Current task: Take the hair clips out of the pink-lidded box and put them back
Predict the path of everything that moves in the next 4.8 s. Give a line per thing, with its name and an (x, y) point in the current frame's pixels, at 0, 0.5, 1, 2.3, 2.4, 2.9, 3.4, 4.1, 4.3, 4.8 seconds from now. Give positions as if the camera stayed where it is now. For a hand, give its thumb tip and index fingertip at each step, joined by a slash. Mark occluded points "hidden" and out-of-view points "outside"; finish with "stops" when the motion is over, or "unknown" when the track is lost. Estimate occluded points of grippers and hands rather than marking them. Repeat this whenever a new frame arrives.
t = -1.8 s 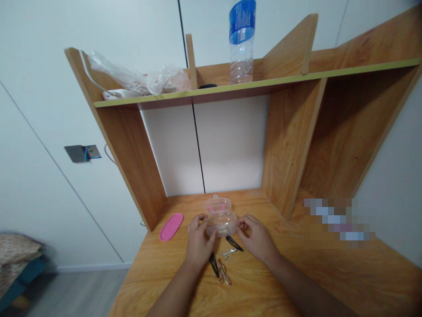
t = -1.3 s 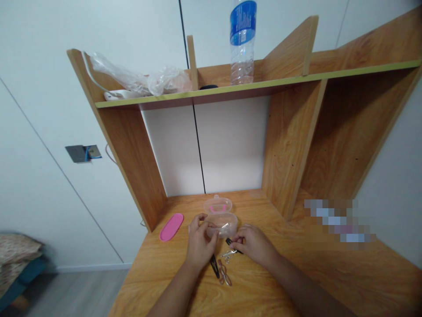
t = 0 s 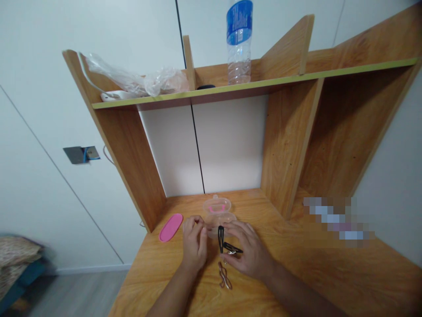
black snap hair clip: (221, 238) (215, 226) (215, 224) (225, 224) (225, 225) (214, 219) (219, 222) (219, 227) (223, 225) (224, 236)
black snap hair clip: (232, 248) (232, 248) (231, 247) (229, 224) (228, 224) (230, 213) (226, 216) (230, 225) (229, 228) (233, 233)
left hand: (203, 227)/(210, 231) (215, 230)/(218, 234) (213, 227)/(216, 223) (225, 240)/(230, 238) (228, 243)/(234, 239) (219, 235)/(224, 232) (218, 235)/(224, 233) (215, 232)/(217, 233) (216, 232)/(221, 228) (220, 236)/(228, 229)
right hand: (223, 255)/(222, 230) (233, 240)/(230, 232) (243, 254)/(243, 248) (231, 233)/(229, 231) (231, 232)/(229, 230) (235, 229)/(229, 224) (233, 232)/(227, 229) (237, 229)/(233, 223) (235, 233)/(228, 227) (241, 230)/(232, 230)

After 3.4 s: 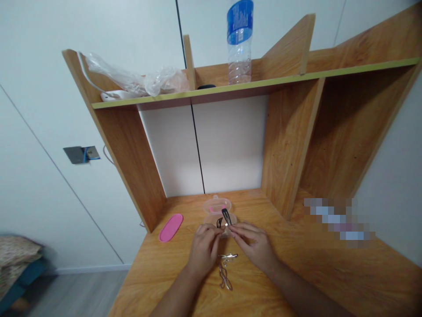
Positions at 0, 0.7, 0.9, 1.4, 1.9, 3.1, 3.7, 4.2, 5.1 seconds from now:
black snap hair clip: (220, 223) (220, 227) (223, 226) (225, 236) (224, 229) (220, 222) (224, 223) (221, 226) (220, 227)
black snap hair clip: (226, 217) (230, 226) (229, 228) (233, 233) (236, 234) (234, 215) (232, 215) (231, 217) (226, 218)
left hand: (218, 235)/(224, 234) (215, 233)/(217, 233) (216, 232)/(222, 228) (220, 237)/(228, 230) (223, 240)/(227, 241) (215, 233)/(214, 222) (218, 240)/(228, 234) (217, 235)/(224, 236) (214, 231)/(221, 223)
right hand: (234, 233)/(227, 229) (237, 229)/(233, 223) (235, 233)/(228, 227) (241, 231)/(232, 230) (240, 229)/(233, 228) (237, 222)/(235, 220) (236, 226)/(233, 223) (235, 228)/(233, 229) (234, 225)/(230, 221)

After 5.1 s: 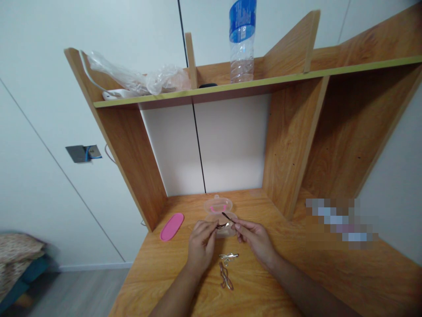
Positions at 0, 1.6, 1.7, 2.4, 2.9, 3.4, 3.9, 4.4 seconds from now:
black snap hair clip: (221, 226) (212, 244) (214, 247) (224, 224) (218, 223) (218, 220) (218, 215) (216, 227)
black snap hair clip: (228, 217) hidden hidden (235, 221) (236, 215) (233, 216) (229, 218) (224, 227)
left hand: (215, 231)/(222, 223) (206, 250)/(205, 248) (207, 252)/(206, 250) (225, 234)/(218, 242) (223, 228)/(219, 231) (218, 225)/(212, 219) (219, 228)/(222, 225) (211, 222)/(212, 218)

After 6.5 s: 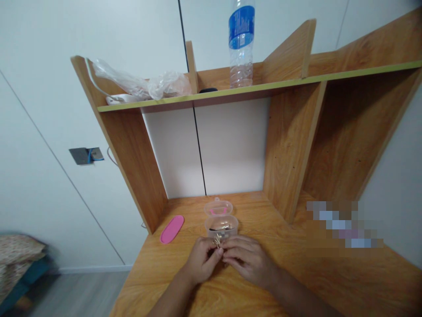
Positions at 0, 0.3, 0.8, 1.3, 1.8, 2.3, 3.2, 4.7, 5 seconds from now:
gold twisted hair clip: (219, 242) (220, 238) (203, 226) (207, 231) (212, 233) (212, 228) (219, 228) stops
gold twisted hair clip: hidden hidden (230, 258) (219, 263) (226, 249) (225, 234) (228, 234) (234, 224) (233, 222)
left hand: (224, 249)/(225, 262) (221, 241)/(222, 256) (204, 230)/(210, 240) (208, 235)/(211, 245) (215, 235)/(221, 238) (216, 233)/(219, 228) (219, 236)/(218, 231) (216, 241)/(224, 243) (216, 240)/(221, 243)
right hand: (226, 259)/(224, 259) (229, 257)/(223, 256) (228, 262)/(230, 259) (223, 262)/(224, 262) (233, 254)/(225, 254) (235, 239)/(232, 238) (235, 237)/(230, 237) (234, 231)/(236, 219) (237, 227)/(234, 217)

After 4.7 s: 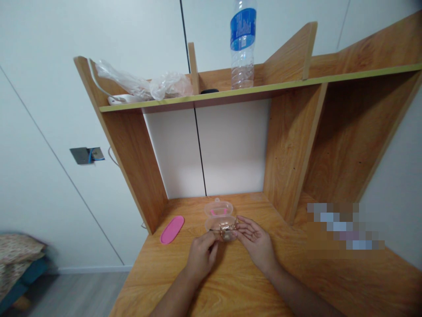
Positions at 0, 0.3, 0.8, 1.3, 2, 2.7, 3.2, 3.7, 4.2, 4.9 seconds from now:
gold twisted hair clip: (218, 232) (217, 230) (219, 225) (215, 223) (217, 223) hidden hidden hidden hidden hidden
pink oval lid: (173, 229) (173, 229) (173, 229) (173, 229) (173, 229) (173, 229) (173, 229) (173, 229) (176, 222) (197, 217)
left hand: (217, 241)/(225, 244) (216, 240)/(222, 244) (215, 241)/(223, 245) (219, 239)/(225, 234) (215, 236)/(222, 233) (212, 232)/(216, 223) (200, 227)/(206, 225) (188, 222)/(191, 221) (179, 228)/(173, 221) (200, 221)/(193, 210)
right hand: (235, 231)/(236, 219) (237, 228)/(234, 218) (237, 228)/(235, 216) (233, 235)/(231, 227) (235, 231)/(230, 228) (235, 229)/(231, 220) (232, 239)/(224, 238) (217, 301)/(203, 274) (218, 301)/(203, 272) (220, 287)/(213, 283)

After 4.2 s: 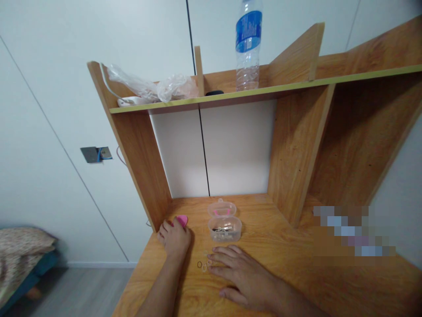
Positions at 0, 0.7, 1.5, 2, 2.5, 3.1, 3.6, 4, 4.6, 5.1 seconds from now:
pink oval lid: (180, 221) (201, 217) (227, 221) (226, 220) (225, 223) stops
left hand: (183, 227)/(177, 220) (203, 221)/(197, 210) (218, 235)/(219, 222) (214, 230)/(215, 225) (213, 231)/(214, 229) (216, 234)/(214, 219) (217, 235)/(214, 217) (216, 233)/(215, 218) (218, 233)/(216, 220) (214, 230)/(217, 219)
right hand: (221, 300)/(206, 271) (223, 286)/(216, 282) (241, 230)/(235, 227) (240, 228)/(237, 225) (240, 229)/(236, 224) (240, 230)/(236, 220) (240, 231)/(236, 218) (239, 231)/(235, 219) (239, 231)/(235, 219) (236, 238)/(232, 219)

